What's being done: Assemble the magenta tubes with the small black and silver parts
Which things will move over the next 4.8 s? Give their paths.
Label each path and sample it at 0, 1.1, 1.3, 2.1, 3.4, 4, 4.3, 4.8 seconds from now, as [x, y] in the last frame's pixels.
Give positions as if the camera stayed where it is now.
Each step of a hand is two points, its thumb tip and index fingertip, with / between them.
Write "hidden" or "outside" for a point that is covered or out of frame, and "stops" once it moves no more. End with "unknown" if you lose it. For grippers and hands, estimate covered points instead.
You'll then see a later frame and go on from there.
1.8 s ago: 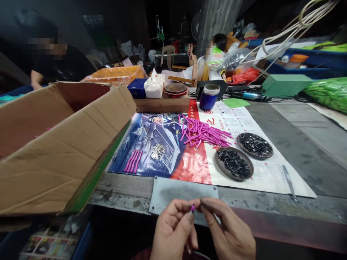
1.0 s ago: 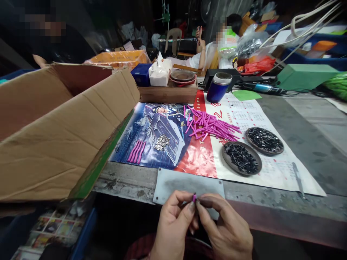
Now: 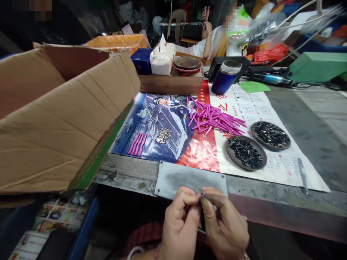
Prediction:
magenta tube: [202, 195] [203, 206] [204, 204] hidden hidden hidden hidden [198, 215]
left hand: [198, 203]/[203, 208] [197, 208]/[201, 214] [198, 212]/[202, 218] [178, 182]/[189, 187] [195, 217]/[201, 213] [194, 215]/[199, 215] [193, 214]/[199, 216] [192, 221]/[200, 217]
right hand: [205, 197]/[201, 199] [207, 200]/[204, 219] [207, 190]/[217, 183] [238, 207]/[233, 206] [200, 204]/[203, 225] [200, 204]/[199, 202] [197, 207]/[198, 210] [204, 206]/[204, 218]

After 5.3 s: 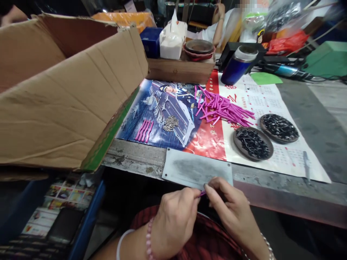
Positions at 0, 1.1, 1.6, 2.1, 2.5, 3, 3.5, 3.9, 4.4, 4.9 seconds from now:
magenta tube: hidden hidden [208, 91] [209, 180] [214, 198] [211, 194] [209, 191] [206, 188] [205, 195] [200, 185]
left hand: [197, 200]/[204, 199] [193, 96]/[193, 96] [211, 96]/[205, 99] [222, 182]/[212, 182] [208, 199]/[211, 204] unknown

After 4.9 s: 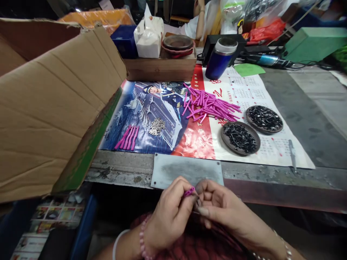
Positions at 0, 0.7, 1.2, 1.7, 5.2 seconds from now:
magenta tube: [189, 192] [187, 185] [196, 196] [194, 206] [197, 179]
left hand: [192, 193]/[194, 203] [201, 189]/[193, 196] [194, 198]/[198, 202] [192, 212]/[196, 210] [199, 182]/[197, 182]
right hand: [197, 208]/[199, 198] [202, 202]/[192, 194] [212, 198]/[212, 199] [201, 200]/[200, 207] [219, 181]/[216, 178]

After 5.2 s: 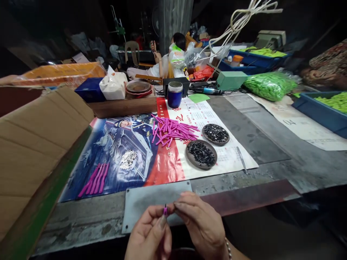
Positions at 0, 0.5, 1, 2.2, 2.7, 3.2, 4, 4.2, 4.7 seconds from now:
magenta tube: [165, 212] [161, 210] [160, 212] hidden hidden [163, 217] [155, 217] [152, 214] [155, 216]
right hand: [180, 208]/[174, 207] [176, 207]/[175, 209] [170, 212]/[167, 218] unknown

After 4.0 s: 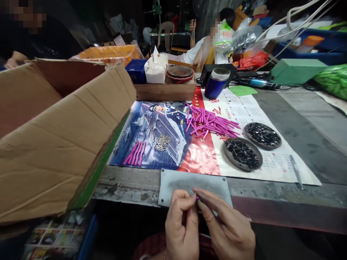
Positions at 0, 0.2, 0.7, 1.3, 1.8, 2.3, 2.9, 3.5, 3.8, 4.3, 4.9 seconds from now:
magenta tube: [197, 197] [194, 194] [198, 197] [201, 205] [204, 209] [209, 216] [214, 225] [210, 212] [208, 213] [210, 217] [199, 219]
left hand: [192, 205]/[200, 205] [191, 202]/[197, 204] [193, 207]/[200, 205] [195, 213]/[201, 214] [199, 220]/[204, 223] [203, 221]/[214, 227] [218, 225]/[213, 226] [204, 216]/[211, 220] [199, 222]/[209, 220] [202, 229]/[211, 236] [194, 222]/[199, 226]
right hand: [201, 202]/[194, 195] [199, 200]/[192, 194] [199, 202]/[193, 197] [201, 207]/[197, 212] [213, 215]/[206, 222] [214, 212]/[211, 227] [217, 231]/[206, 231] [207, 212]/[208, 212] [207, 214]/[203, 213] [211, 219]/[207, 222] [235, 196]/[219, 216]

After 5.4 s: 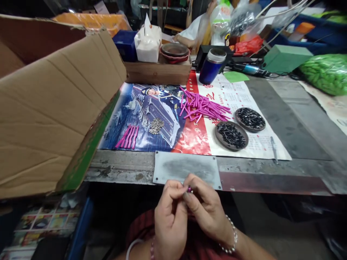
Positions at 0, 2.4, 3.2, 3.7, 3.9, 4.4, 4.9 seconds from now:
magenta tube: [189, 190] [189, 168] [192, 183] hidden hidden hidden [190, 189]
left hand: [183, 194]/[190, 198] [192, 172]/[188, 170] [193, 185]/[196, 180] [192, 190]/[198, 189] [192, 190]/[198, 192] [188, 189]/[193, 191] [187, 195]/[193, 189]
right hand: [185, 191]/[188, 204] [200, 182]/[195, 184] [197, 182]/[193, 186] [196, 183]/[197, 191] [195, 181]/[198, 198] [192, 181]/[195, 198] [214, 171]/[200, 190]

